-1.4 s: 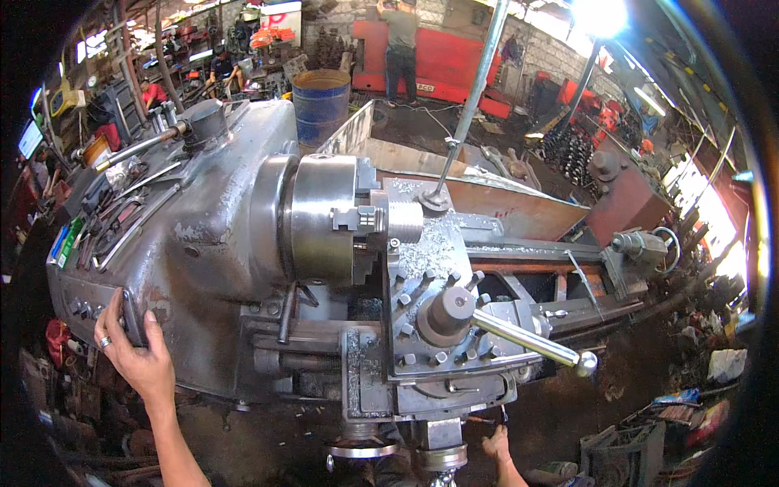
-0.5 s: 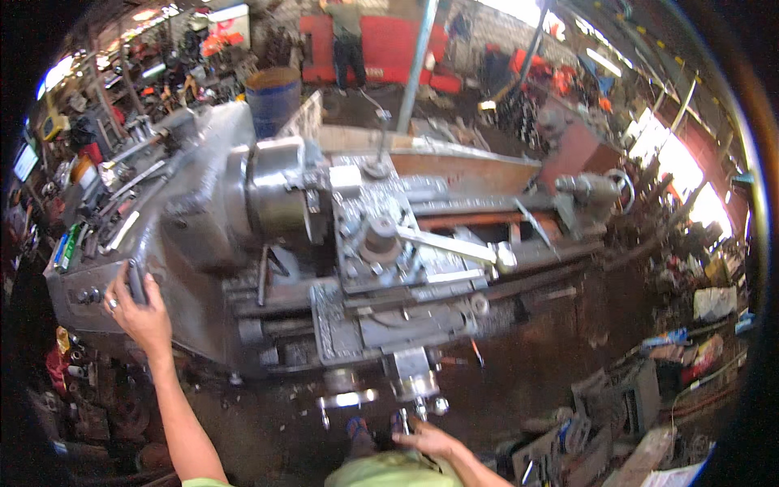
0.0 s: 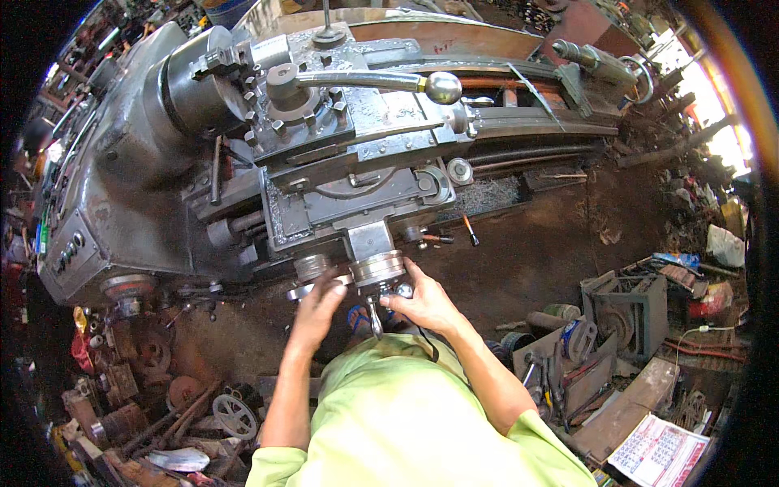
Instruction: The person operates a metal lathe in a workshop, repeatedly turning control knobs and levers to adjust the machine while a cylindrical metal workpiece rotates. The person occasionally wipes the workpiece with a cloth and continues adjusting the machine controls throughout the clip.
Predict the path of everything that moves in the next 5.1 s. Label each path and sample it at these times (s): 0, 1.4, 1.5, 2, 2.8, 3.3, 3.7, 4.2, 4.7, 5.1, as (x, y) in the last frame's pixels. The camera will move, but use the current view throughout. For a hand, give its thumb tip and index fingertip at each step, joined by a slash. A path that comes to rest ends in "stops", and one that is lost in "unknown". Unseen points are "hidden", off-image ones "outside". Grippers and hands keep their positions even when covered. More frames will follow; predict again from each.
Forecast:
long orange lever with black grip: (470, 230) (470, 230) (470, 230) (470, 230) (470, 230) (470, 230) (470, 230) (468, 234) (466, 229) (474, 184)
left hand: (341, 286)/(333, 271) (378, 281)/(373, 272) (381, 279)/(372, 267) (386, 276)/(368, 266) (386, 277)/(362, 269) (383, 278)/(355, 270) (384, 279)/(357, 270) (325, 338)/(320, 340) (326, 396)/(315, 404) (320, 382)/(307, 387)
right hand: (385, 303)/(408, 256) (402, 296)/(380, 277) (402, 292)/(380, 274) (399, 292)/(374, 278) (395, 293)/(371, 282) (393, 294)/(369, 284) (399, 290)/(375, 281) (461, 254)/(468, 249) (457, 239)/(464, 238) (468, 184)/(472, 187)

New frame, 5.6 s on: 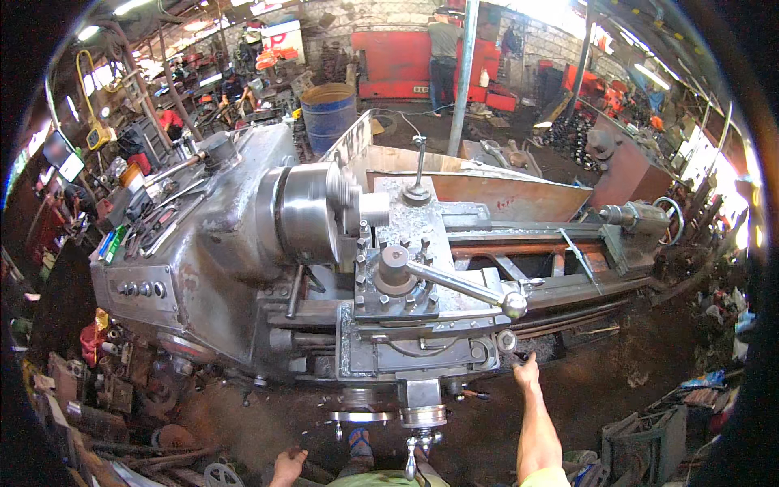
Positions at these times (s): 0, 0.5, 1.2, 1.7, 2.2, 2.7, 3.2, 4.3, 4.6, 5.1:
left hand: (303, 453)/(298, 451) (194, 337)/(184, 321) (177, 284)/(164, 268) (176, 286)/(165, 272) (184, 279)/(169, 267) (188, 275)/(172, 264) (190, 276)/(173, 264) (177, 281)/(165, 266) stops
right hand: (511, 365)/(535, 353) (424, 452)/(452, 426) (417, 447)/(446, 428) (418, 446)/(444, 430) (429, 433)/(445, 419) (424, 432)/(443, 415) (431, 428)/(445, 414) (424, 442)/(449, 425) (421, 440)/(451, 425) (421, 443)/(427, 450)

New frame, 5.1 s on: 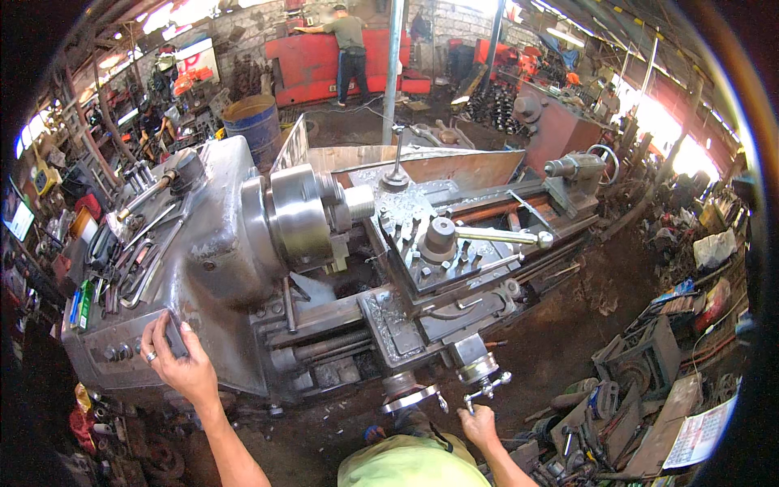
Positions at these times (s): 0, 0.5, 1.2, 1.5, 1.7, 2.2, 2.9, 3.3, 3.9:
long orange lever with black grip: hidden hidden (521, 324) (514, 306) (512, 311) (509, 336) stops
left hand: (179, 327)/(164, 314) (176, 329)/(160, 315) (167, 317)/(142, 305) (165, 318)/(140, 307) (166, 319)/(140, 307) (172, 319)/(145, 304) (180, 322)/(156, 307) stops
right hand: (466, 407)/(473, 413) (467, 410)/(476, 414) (515, 329)/(524, 318) (510, 312)/(511, 306) (511, 321)/(511, 320) (507, 366)/(515, 355) (480, 400)/(478, 405) (482, 394)/(476, 405) (501, 391)/(506, 384)

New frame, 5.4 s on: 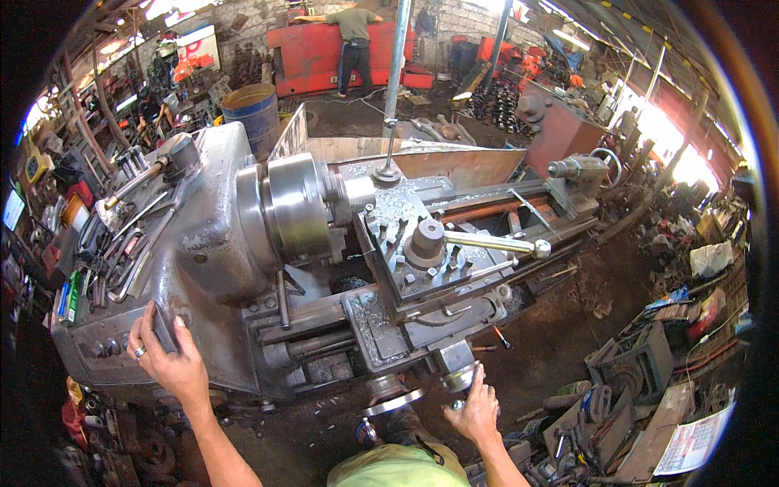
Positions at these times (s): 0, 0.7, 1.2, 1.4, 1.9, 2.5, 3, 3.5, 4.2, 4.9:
left hand: (172, 321)/(148, 305) (171, 323)/(149, 307) (172, 324)/(149, 307) (172, 324)/(150, 308) (171, 325)/(149, 309) (172, 323)/(149, 307) (336, 394)/(318, 377) (443, 395)/(435, 387) (447, 391)/(439, 385) (454, 388)/(438, 381)
right hand: (447, 409)/(485, 366) (448, 412)/(485, 367) (444, 413)/(483, 368) (446, 414)/(484, 368) (444, 416)/(482, 371) (477, 398)/(467, 373) (475, 383)/(458, 382) (460, 398)/(460, 372) (445, 396)/(449, 377) (445, 396)/(442, 378)

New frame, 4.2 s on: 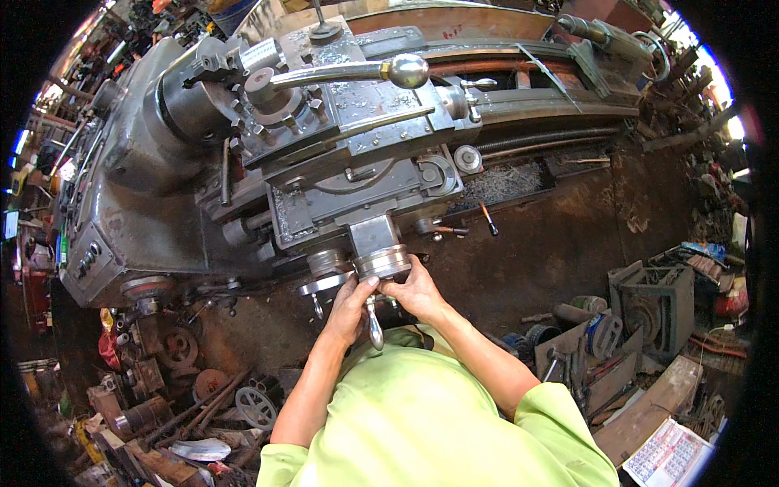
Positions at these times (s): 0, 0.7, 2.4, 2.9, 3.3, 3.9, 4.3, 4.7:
long orange lever with black grip: (489, 219) (489, 219) (491, 219) (495, 177) stops
left hand: (373, 278)/(376, 269) (379, 276)/(374, 263) (340, 389)/(331, 394) (326, 362)/(314, 363) (332, 375)/(322, 381) (328, 370)/(320, 375) (323, 370)/(313, 373) (244, 319)/(236, 312)
right hand: (378, 283)/(395, 260) (377, 283)/(386, 260) (481, 228)/(491, 230) (484, 177)/(494, 177) (487, 181)/(495, 178) (488, 182)/(496, 181) (488, 183)/(499, 177) (500, 222)/(515, 212)

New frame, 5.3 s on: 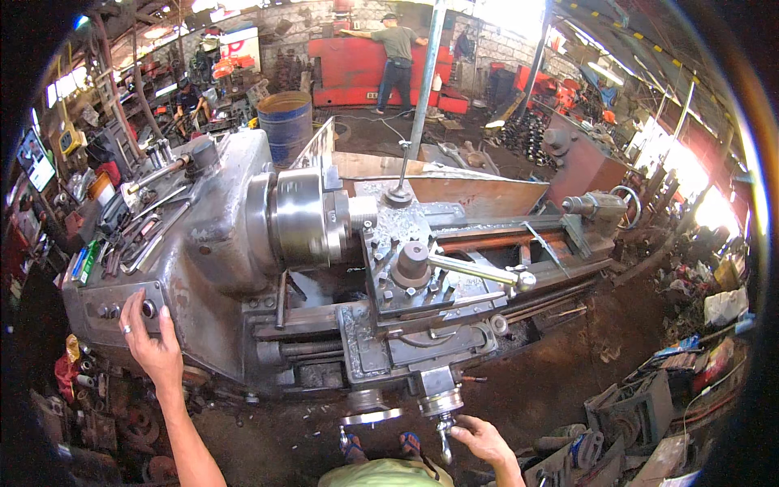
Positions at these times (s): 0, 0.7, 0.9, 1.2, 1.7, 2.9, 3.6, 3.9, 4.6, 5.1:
left hand: (158, 311)/(141, 293) (170, 298)/(152, 280) (169, 298)/(152, 281) (169, 299)/(153, 282) (167, 300)/(151, 283) (163, 301)/(148, 286) (163, 299)/(147, 283) (161, 296)/(145, 280) (153, 295)/(131, 278) (158, 299)/(137, 282)
right hand: (452, 429)/(459, 419) (438, 430)/(457, 417) (438, 430)/(455, 418) (438, 431)/(454, 418) (440, 431)/(455, 420) (445, 440)/(456, 451) (437, 434)/(445, 437) (456, 421)/(462, 421) (498, 369)/(502, 365) (481, 413)/(490, 407)

